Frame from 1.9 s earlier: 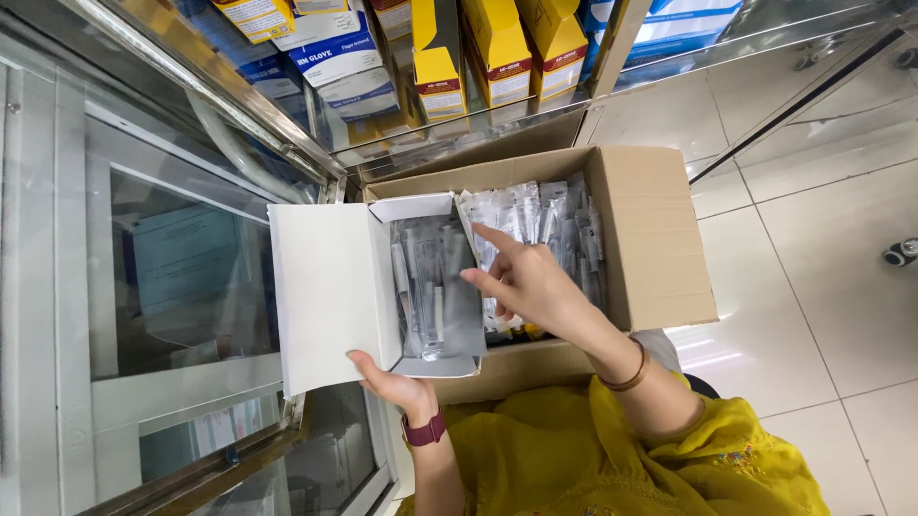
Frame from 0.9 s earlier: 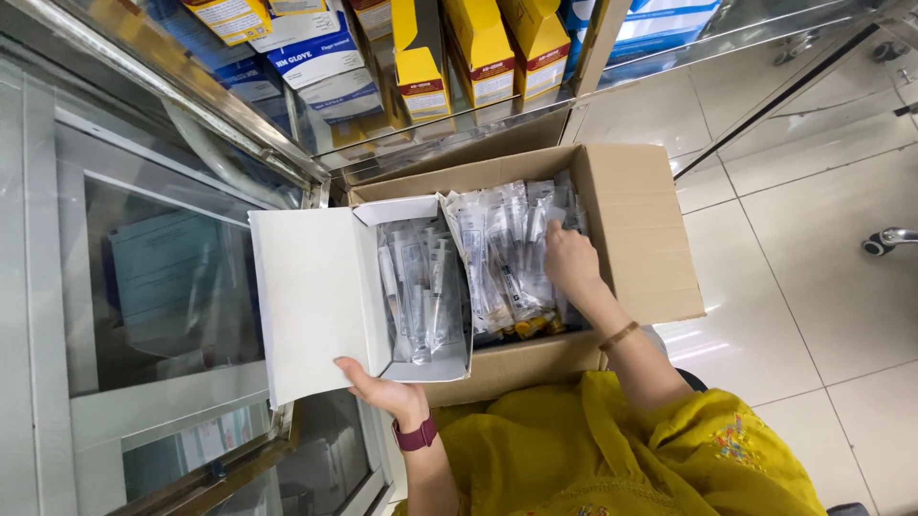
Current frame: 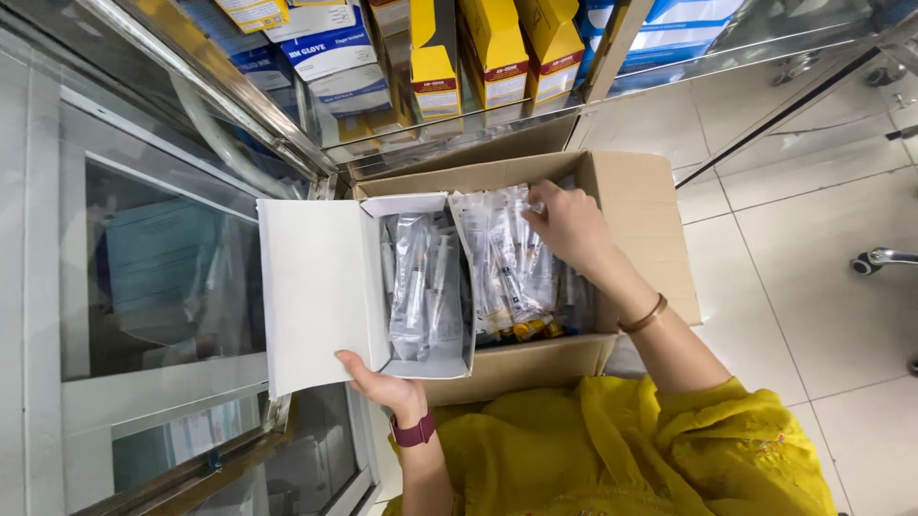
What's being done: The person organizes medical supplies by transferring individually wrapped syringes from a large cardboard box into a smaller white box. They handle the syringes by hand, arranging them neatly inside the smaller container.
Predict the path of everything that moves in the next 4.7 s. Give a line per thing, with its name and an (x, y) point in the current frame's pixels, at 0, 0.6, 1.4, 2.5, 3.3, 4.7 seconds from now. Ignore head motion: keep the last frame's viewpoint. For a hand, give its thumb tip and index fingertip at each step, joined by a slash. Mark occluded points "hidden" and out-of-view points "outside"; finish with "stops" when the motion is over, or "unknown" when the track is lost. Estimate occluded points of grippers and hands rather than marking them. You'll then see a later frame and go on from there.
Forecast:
wrapped syringe: hidden (563, 243) (423, 279) (423, 279) hidden hidden
wrapped syringe: hidden hidden hidden (508, 225) (408, 284) hidden
wrapped syringe: hidden hidden hidden hidden (503, 261) (400, 284)
right hand: (520, 216)/(527, 201) (556, 257)/(560, 257) (504, 226)/(524, 240) (513, 248)/(528, 267) (494, 267)/(512, 273) (501, 286)/(526, 279)

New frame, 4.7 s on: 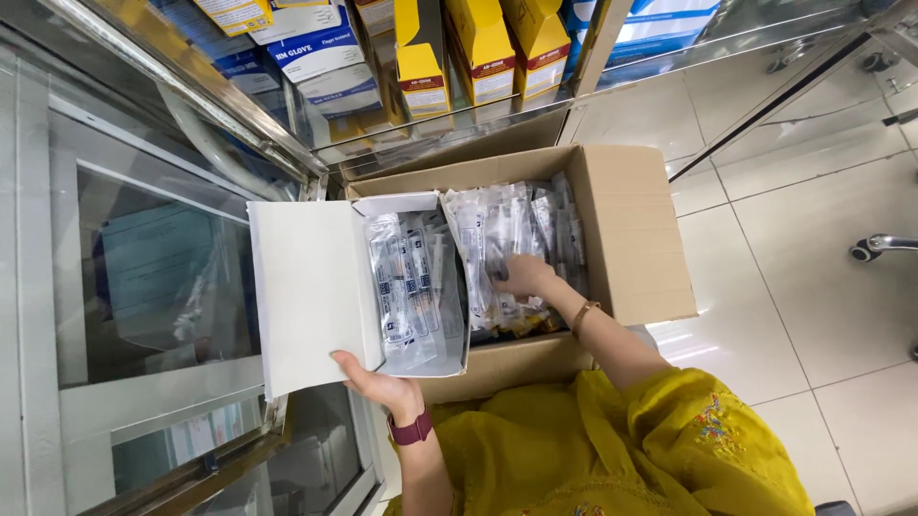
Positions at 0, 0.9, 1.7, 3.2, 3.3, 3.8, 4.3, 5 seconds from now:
wrapped syringe: (502, 261) (428, 283) (428, 283) hidden hidden hidden hidden hidden
wrapped syringe: hidden (499, 240) (508, 223) (413, 268) (416, 271) stops
wrapped syringe: hidden hidden hidden hidden hidden hidden (564, 233) (439, 284)
right hand: (495, 287)/(520, 279) (491, 244)/(505, 255) (507, 247)/(519, 252) (427, 329)/(406, 298) (433, 323)/(417, 291) (527, 237)/(521, 233) (570, 226)/(568, 228) (474, 218)/(478, 219)

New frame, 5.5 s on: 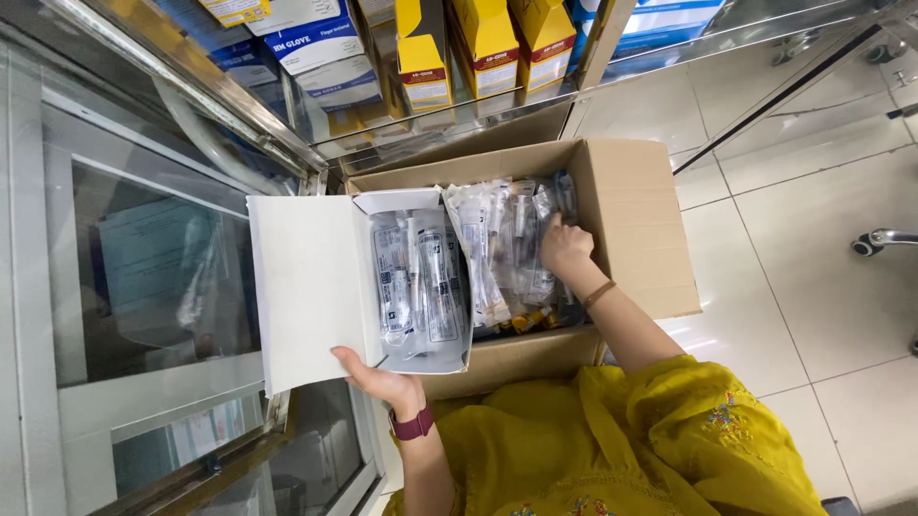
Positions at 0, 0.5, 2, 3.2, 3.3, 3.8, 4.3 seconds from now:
wrapped syringe: (546, 236) (542, 242) (412, 288) (412, 288) (412, 288) hidden hidden
wrapped syringe: hidden hidden hidden (532, 226) (531, 218) (394, 275) (394, 275)
right hand: (551, 244)/(561, 213) (549, 226)/(555, 204) (404, 263)/(406, 181) (526, 235)/(543, 226) (525, 226)/(536, 218) (452, 273)/(453, 258) (511, 232)/(543, 233)

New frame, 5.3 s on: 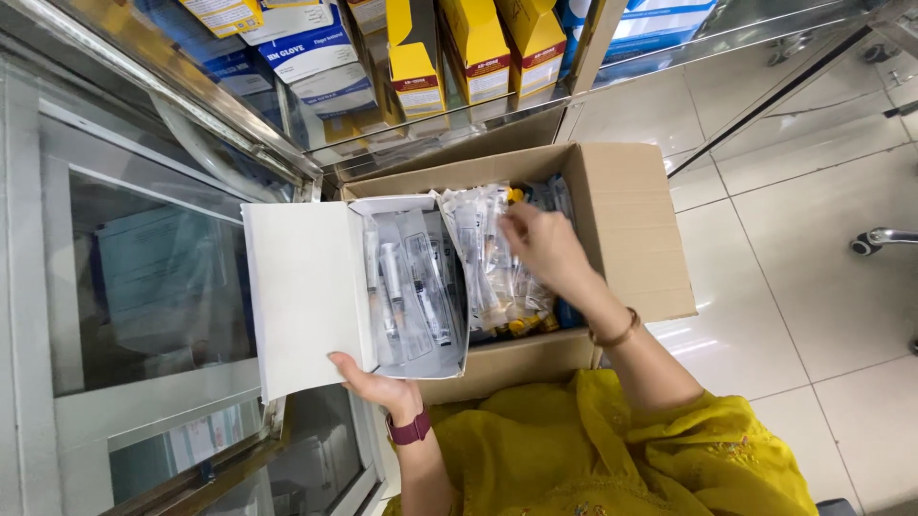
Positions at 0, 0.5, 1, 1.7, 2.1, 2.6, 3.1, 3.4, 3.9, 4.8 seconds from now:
wrapped syringe: hidden (530, 243) (477, 256) (450, 293) (450, 293) hidden hidden hidden hidden hidden
wrapped syringe: hidden hidden hidden (519, 253) (510, 245) (422, 278) (422, 278) (422, 278) hidden hidden
wrapped syringe: hidden hidden hidden hidden hidden hidden (498, 244) (495, 244) (443, 213) (408, 279)
right hand: (493, 231)/(494, 230) (522, 263)/(552, 233) (479, 250)/(484, 219) (506, 262)/(543, 245) (509, 251)/(525, 249) (442, 256)/(458, 265) (496, 248)/(520, 244) (505, 243)/(515, 244) (466, 237)/(474, 255) (385, 336)/(380, 258)

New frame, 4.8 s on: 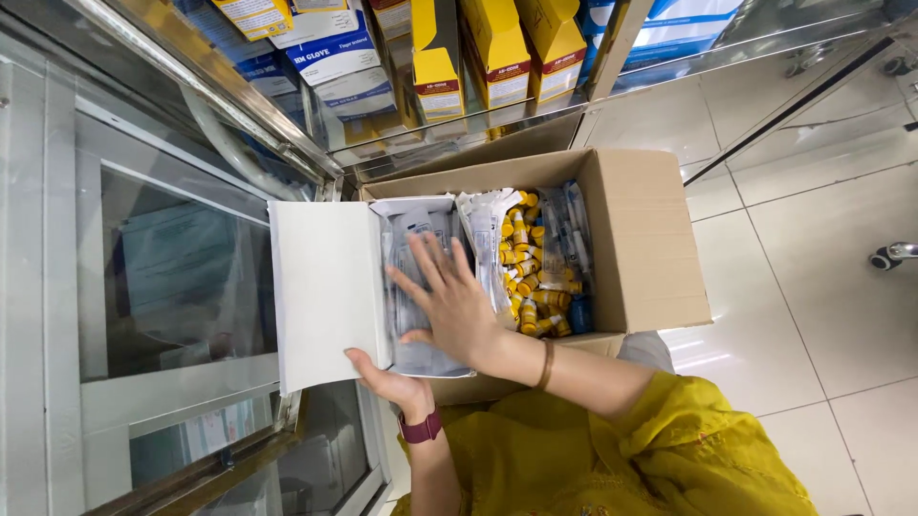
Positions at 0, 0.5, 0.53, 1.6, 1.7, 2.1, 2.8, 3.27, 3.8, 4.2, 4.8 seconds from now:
bunch of wrapped syringes: (572, 234) (572, 234) (572, 234) (554, 246) (552, 245) (524, 231) (467, 262) (435, 277) stops
right hand: (399, 335)/(398, 258) (449, 296)/(446, 262) (469, 275)/(465, 252) (552, 236)/(570, 220) (547, 241)/(562, 234) (531, 221)/(544, 228) (449, 243)/(466, 260) (426, 217)/(465, 260) (413, 251)/(422, 212) (531, 205)/(548, 205) (560, 229)/(570, 237)

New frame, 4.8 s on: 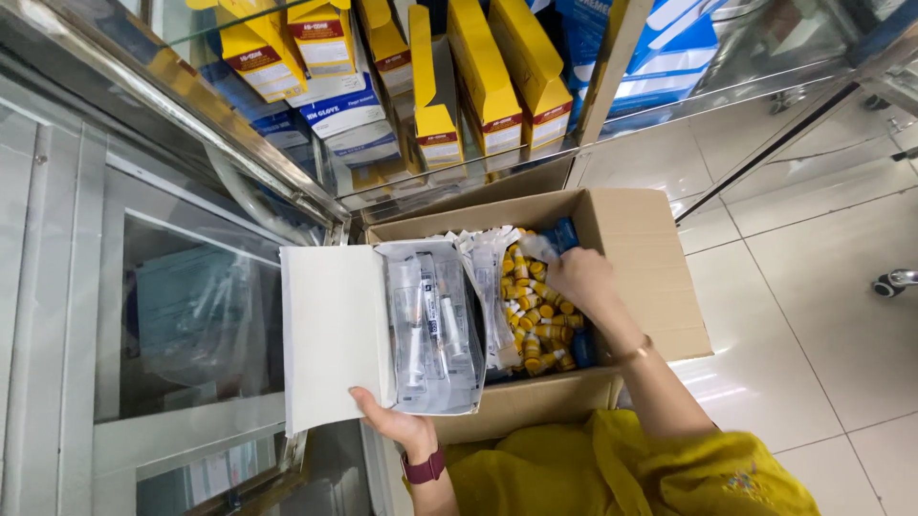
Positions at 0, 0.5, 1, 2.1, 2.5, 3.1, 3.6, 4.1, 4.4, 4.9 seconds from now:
small white box with lid: (410, 330) (410, 331) (418, 326) (563, 244) (564, 267) (563, 272) stops
wrapped syringe: (552, 261) (426, 331) (433, 336) hidden hidden hidden hidden hidden hidden hidden
wrapped syringe: hidden hidden hidden hidden (471, 325) (528, 267) (528, 267) hidden hidden hidden
wrapped syringe: hidden hidden hidden hidden hidden hidden (474, 310) (437, 262) (464, 223) (574, 277)
left hand: (353, 392)/(354, 362) (355, 397)/(356, 368) (345, 396)/(352, 370) (450, 293)/(449, 294) (479, 343)/(475, 335) (555, 321)/(569, 277) (501, 315)/(466, 293) (449, 268)/(430, 244) (480, 224)/(455, 176) (542, 242)/(504, 208)
right hand: (555, 267)/(565, 274) (464, 373)/(478, 339) (490, 300)/(494, 281) (615, 253)/(629, 270) (610, 266)/(624, 285) (607, 271)/(618, 291) stops

